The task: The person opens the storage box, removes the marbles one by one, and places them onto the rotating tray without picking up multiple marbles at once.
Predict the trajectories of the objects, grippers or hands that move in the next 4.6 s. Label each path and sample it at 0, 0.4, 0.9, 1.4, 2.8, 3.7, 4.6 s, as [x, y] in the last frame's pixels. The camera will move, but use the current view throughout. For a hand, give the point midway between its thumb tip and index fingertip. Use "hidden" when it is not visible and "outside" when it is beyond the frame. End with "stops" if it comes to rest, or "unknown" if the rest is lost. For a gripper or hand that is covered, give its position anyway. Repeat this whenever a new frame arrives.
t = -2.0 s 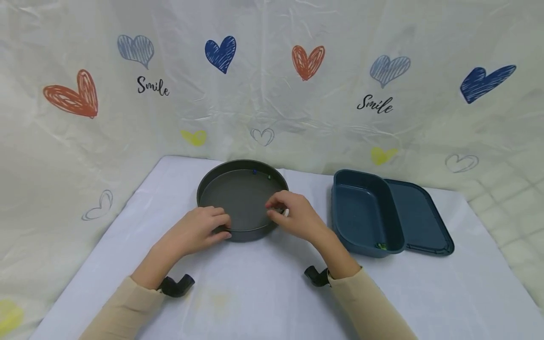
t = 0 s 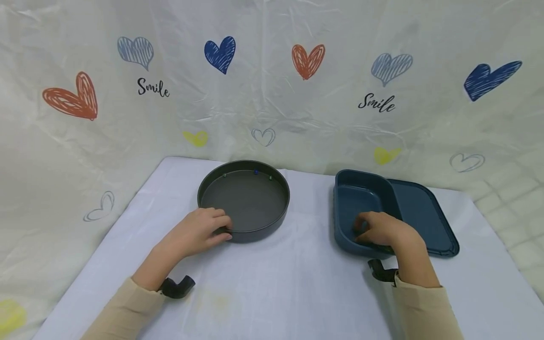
yellow-green glass marble: hidden hidden hidden hidden [338, 199] [270, 211] [246, 220]
right hand: [362, 237] [366, 240] [367, 243] [364, 239] [348, 203] [280, 219] [257, 224]

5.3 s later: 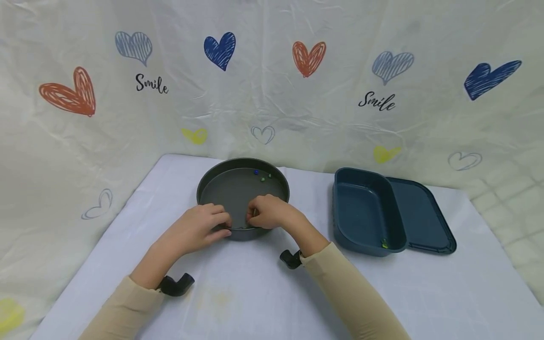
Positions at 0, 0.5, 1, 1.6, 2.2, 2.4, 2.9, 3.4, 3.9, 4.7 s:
yellow-green glass marble: [247, 221] hidden hidden [263, 172] stops
right hand: [256, 224] [267, 207] [318, 203] [355, 209] [368, 230] [368, 233] [370, 233] [367, 232] [364, 227] [362, 221]

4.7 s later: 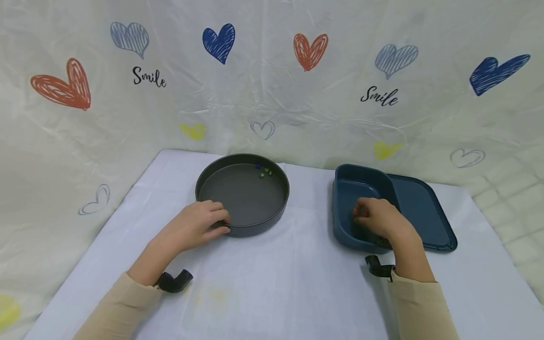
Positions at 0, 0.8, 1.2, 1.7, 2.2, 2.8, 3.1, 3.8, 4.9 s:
dark green glass marble: hidden [345, 203] [331, 201] [308, 199] [273, 199] [249, 208] [245, 211] [243, 217] hidden
right hand: [363, 219] [354, 205] [340, 202] [317, 201] [282, 201] [257, 209] [254, 212] [252, 218] [344, 200]

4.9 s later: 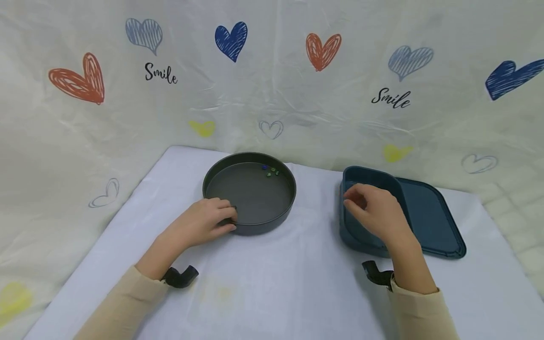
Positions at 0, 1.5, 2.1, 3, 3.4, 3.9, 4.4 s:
right hand: [353, 202] [374, 232] [374, 233] [376, 228] [375, 226] [366, 219] [359, 211]

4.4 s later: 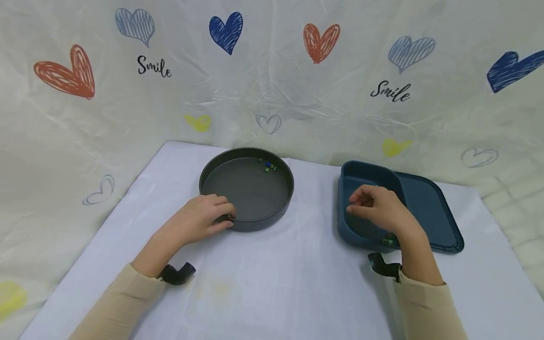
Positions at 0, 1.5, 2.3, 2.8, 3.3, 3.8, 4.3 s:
yellow glass marble: [348, 206] [293, 193] [253, 198] [247, 207] hidden hidden hidden
right hand: [357, 207] [299, 195] [262, 199] [256, 208] [258, 205] [297, 197] [352, 196]

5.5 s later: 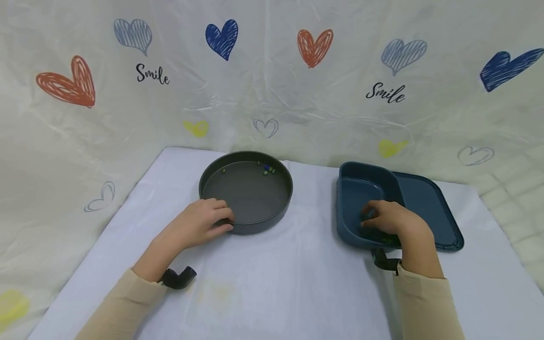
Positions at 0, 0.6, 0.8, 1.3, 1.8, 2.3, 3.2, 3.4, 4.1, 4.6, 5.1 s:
red glass marble: hidden hidden hidden hidden hidden hidden hidden [353, 205] [328, 198] [303, 200] [274, 198]
right hand: [368, 221] [369, 225] [370, 225] [371, 227] [375, 228] [376, 225] [367, 223] [362, 208] [336, 196] [312, 198] [283, 198]

